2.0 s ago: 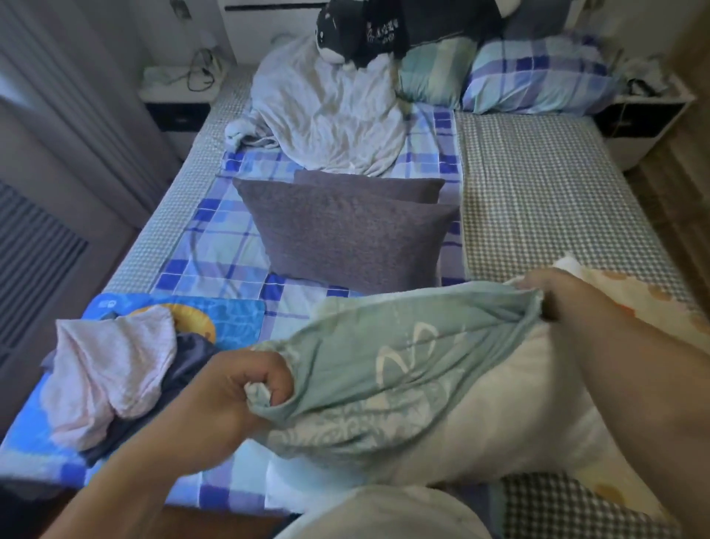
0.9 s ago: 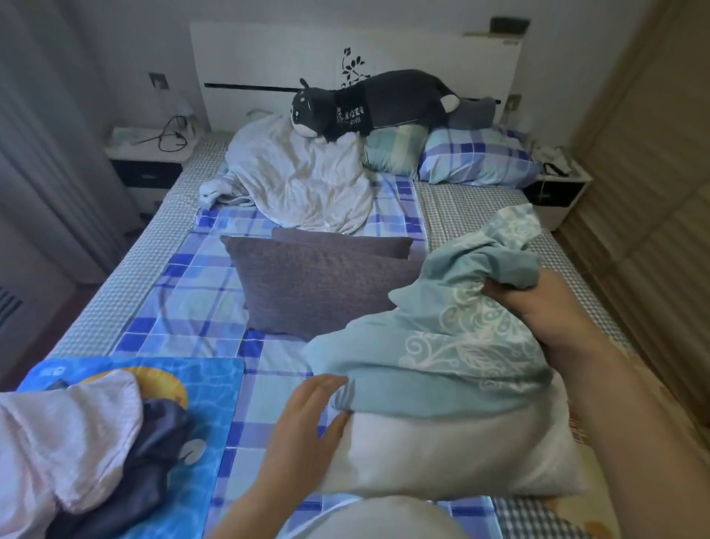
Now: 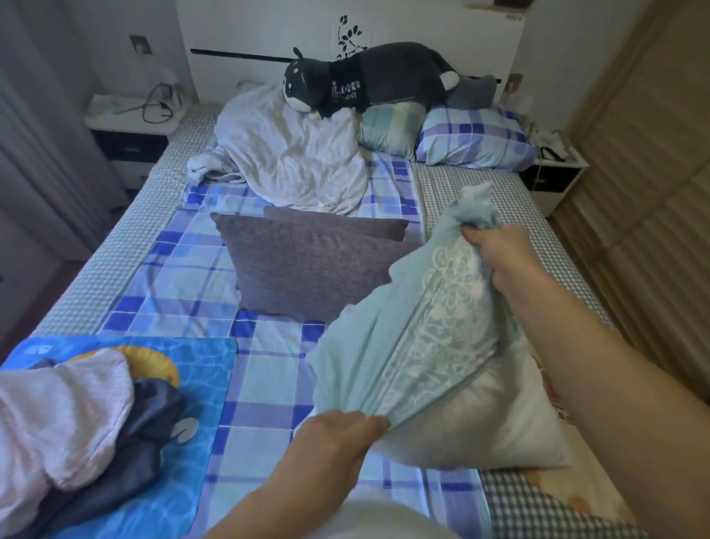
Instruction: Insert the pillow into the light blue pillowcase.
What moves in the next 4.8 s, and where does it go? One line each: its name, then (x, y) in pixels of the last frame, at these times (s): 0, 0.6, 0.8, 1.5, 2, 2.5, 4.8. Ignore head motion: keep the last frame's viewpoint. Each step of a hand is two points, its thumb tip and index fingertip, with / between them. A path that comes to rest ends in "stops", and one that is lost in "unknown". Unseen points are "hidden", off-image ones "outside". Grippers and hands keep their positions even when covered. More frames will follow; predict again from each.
light blue pillowcase: (422, 328) (418, 371) (436, 362) (399, 370) (405, 363) (432, 336) (271, 419)
white pillow: (472, 417) (505, 428) (528, 435) (485, 423) (475, 429) (424, 424) (411, 386)
left hand: (365, 443)/(391, 433) (309, 426)/(324, 434) (341, 407)/(341, 415) (359, 382)/(337, 398) (354, 378)/(355, 382) (432, 332)/(439, 297) (383, 510)/(376, 527)
right hand: (456, 225)/(464, 230) (478, 266)/(473, 271) (510, 266)/(505, 271) (439, 287)/(437, 295) (439, 282)/(439, 289) (438, 294)/(422, 282) (388, 429)/(392, 415)

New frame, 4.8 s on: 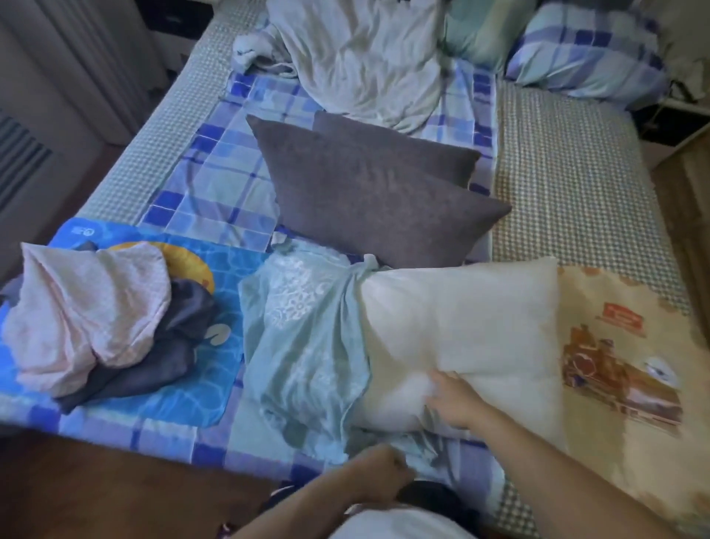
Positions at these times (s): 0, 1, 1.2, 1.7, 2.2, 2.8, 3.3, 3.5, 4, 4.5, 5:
light blue pillowcase: (305, 350) (365, 352) (362, 357) (339, 367) (355, 358) (348, 354) (340, 353) (340, 352) (337, 366) (333, 363) (340, 368)
white pillow: (455, 345) (503, 388) (494, 394) (485, 373) (489, 374) (491, 406) (477, 410) (475, 410) (471, 416) (461, 411) (469, 411)
left hand: (409, 462)/(400, 477) (466, 409)/(461, 419) (474, 441)/(474, 448) (291, 305)/(271, 316) (293, 319)/(266, 346) (262, 396)/(254, 376) (268, 384)/(269, 383) (265, 398)/(267, 392) (315, 453)/(320, 453) (340, 452)/(346, 461) (299, 387)/(290, 401)
right hand: (423, 383)/(427, 367) (531, 399)/(525, 409) (550, 384)/(541, 383) (382, 290)/(393, 303) (420, 314)/(412, 314) (367, 447)/(375, 448) (361, 429)/(364, 420) (362, 433)/(357, 433) (353, 421)/(359, 422) (332, 412)/(344, 411) (348, 426)/(353, 403)

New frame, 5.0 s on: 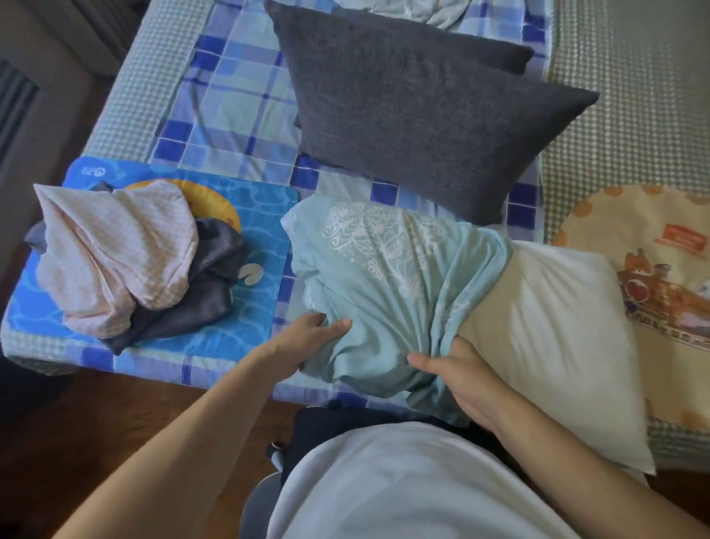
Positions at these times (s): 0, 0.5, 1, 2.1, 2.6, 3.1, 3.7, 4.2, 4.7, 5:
light blue pillowcase: (394, 300) (416, 287) (417, 301) (405, 306) (416, 276) (443, 288) (442, 312) (440, 330) (450, 323) (442, 327)
white pillow: (544, 339) (575, 341) (577, 331) (564, 332) (574, 336) (616, 333) (592, 356) (598, 322) (632, 340) (612, 332)
left hand: (352, 320)/(342, 335) (326, 272)/(320, 289) (357, 324)/(351, 335) (337, 329)/(310, 329) (342, 236)/(332, 267) (340, 224)/(325, 228) (315, 314)/(303, 328) (441, 235)/(424, 227) (460, 295)/(439, 298) (417, 316)/(392, 323)
right hand: (407, 357)/(409, 335) (477, 351)/(480, 345) (552, 348)/(562, 345) (461, 368)/(476, 338) (456, 355)/(495, 317) (556, 412)/(565, 384) (576, 258)/(576, 261) (545, 338)/(539, 350) (547, 237)/(536, 236) (643, 273)/(650, 269)

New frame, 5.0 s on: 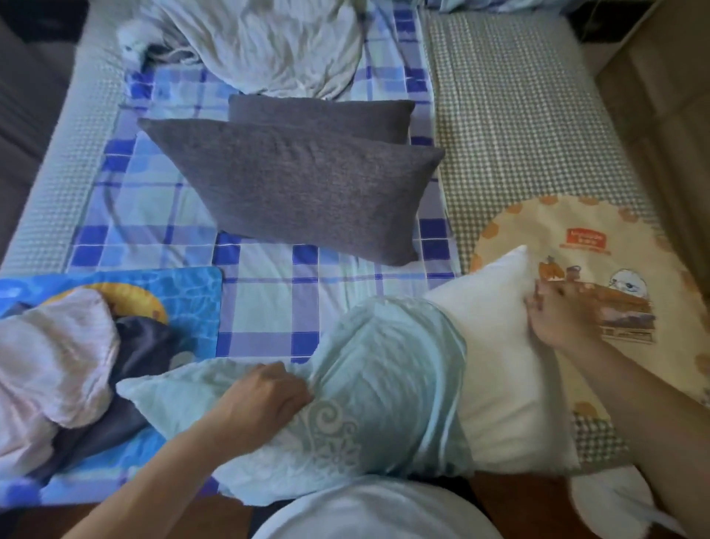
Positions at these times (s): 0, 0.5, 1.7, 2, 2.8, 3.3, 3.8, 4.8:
light blue pillowcase: (338, 400) (312, 423) (522, 454) (495, 469) (550, 401) (581, 362) (619, 495) (473, 167)
white pillow: (499, 367) (460, 413) outside outside (682, 486) (683, 452) outside (500, 360)
left hand: (310, 396)/(289, 407) (394, 310)/(358, 326) outside/(612, 444) (621, 391)/(603, 398) unknown
right hand: (528, 296)/(537, 289) (447, 405)/(472, 396) (571, 306)/(603, 334) (581, 337)/(591, 345) unknown

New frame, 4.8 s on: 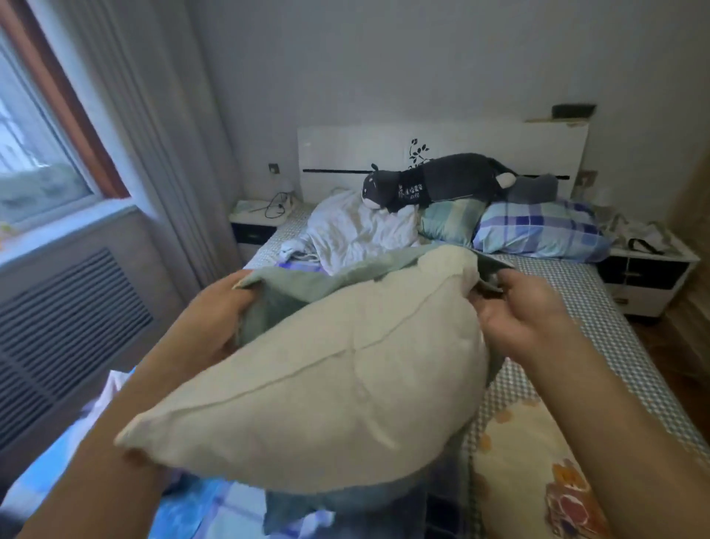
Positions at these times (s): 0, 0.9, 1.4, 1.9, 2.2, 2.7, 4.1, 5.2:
light blue pillowcase: (333, 295) (340, 422) (334, 435) (303, 419) (316, 392) (319, 286) (291, 443) (289, 452)
white pillow: (344, 378) (326, 304) (343, 332) (325, 318) (321, 303) (337, 188) (437, 477) outside
left hand: (261, 297)/(281, 287) (226, 186)/(239, 189) (328, 369)/(333, 366) (328, 383)/(323, 376) (244, 323)/(247, 321) (257, 188)/(258, 202) (415, 416)/(420, 392) (373, 493)/(387, 465)
right hand: (476, 273)/(461, 266) (448, 190)/(439, 188) (444, 313)/(436, 314) (368, 374)/(352, 373) (410, 320)/(416, 329) (427, 206)/(423, 216) outside (352, 525)/(344, 512)

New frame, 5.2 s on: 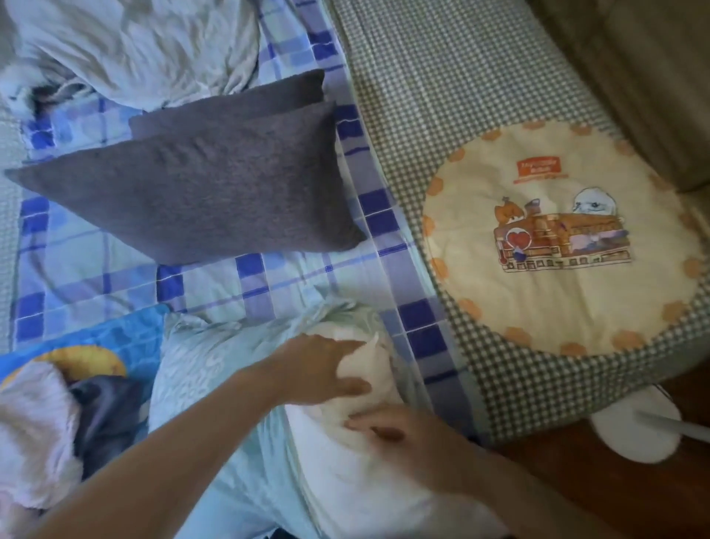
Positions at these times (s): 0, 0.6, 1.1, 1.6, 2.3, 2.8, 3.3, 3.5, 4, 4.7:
light blue pillowcase: (238, 417) (209, 397) (190, 460) (142, 449) (116, 456) (104, 463) (107, 464) (109, 456) (79, 473) (25, 512)
white pillow: (366, 456) (326, 477) (299, 485) (329, 519) outside (280, 522) (301, 498) (291, 500) (274, 516) (277, 492)
left hand: (370, 381)/(364, 333) (321, 447)/(320, 399) (320, 412)/(332, 354) (287, 457)/(234, 475) (227, 494)/(245, 425) (255, 435)/(232, 352) (255, 436)/(249, 397) (231, 459)/(220, 438) (210, 491)/(196, 472) (211, 471)/(206, 447)
right hand: (368, 437)/(348, 423) (308, 354)/(320, 335) (298, 342)/(313, 324) (312, 380)/(311, 391) (282, 383)/(302, 374) (250, 340)/(268, 341) (270, 363)/(281, 347) (249, 348)/(279, 335) (243, 378)/(257, 375) (176, 399)/(172, 360)

